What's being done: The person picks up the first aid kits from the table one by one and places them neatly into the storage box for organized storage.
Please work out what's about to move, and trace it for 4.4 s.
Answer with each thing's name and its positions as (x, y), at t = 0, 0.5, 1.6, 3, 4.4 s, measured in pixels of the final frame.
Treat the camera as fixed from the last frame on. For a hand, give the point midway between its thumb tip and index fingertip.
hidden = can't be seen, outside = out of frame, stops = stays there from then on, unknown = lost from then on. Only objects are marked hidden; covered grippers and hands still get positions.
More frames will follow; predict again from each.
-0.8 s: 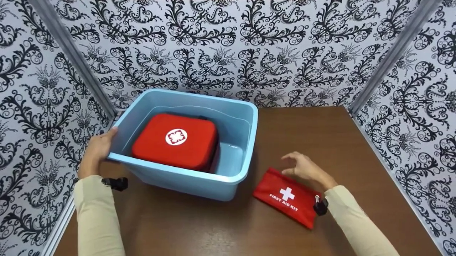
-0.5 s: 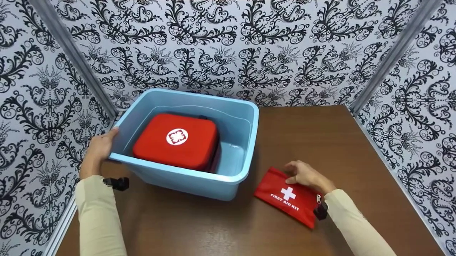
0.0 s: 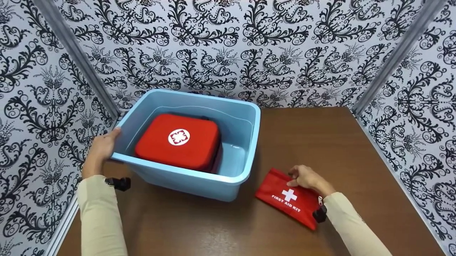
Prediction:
red soft first aid kit pouch: (290, 198) (288, 197) (284, 169) (284, 140) (223, 125)
right hand: (289, 181) (291, 181) (298, 160) (301, 139) (246, 123)

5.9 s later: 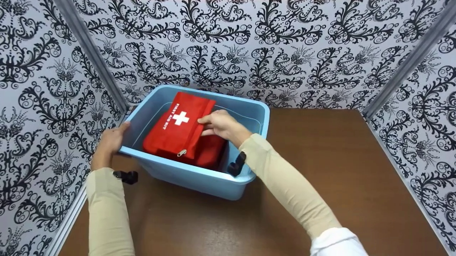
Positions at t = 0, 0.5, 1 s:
right hand: (198, 122) (199, 128) (204, 131)

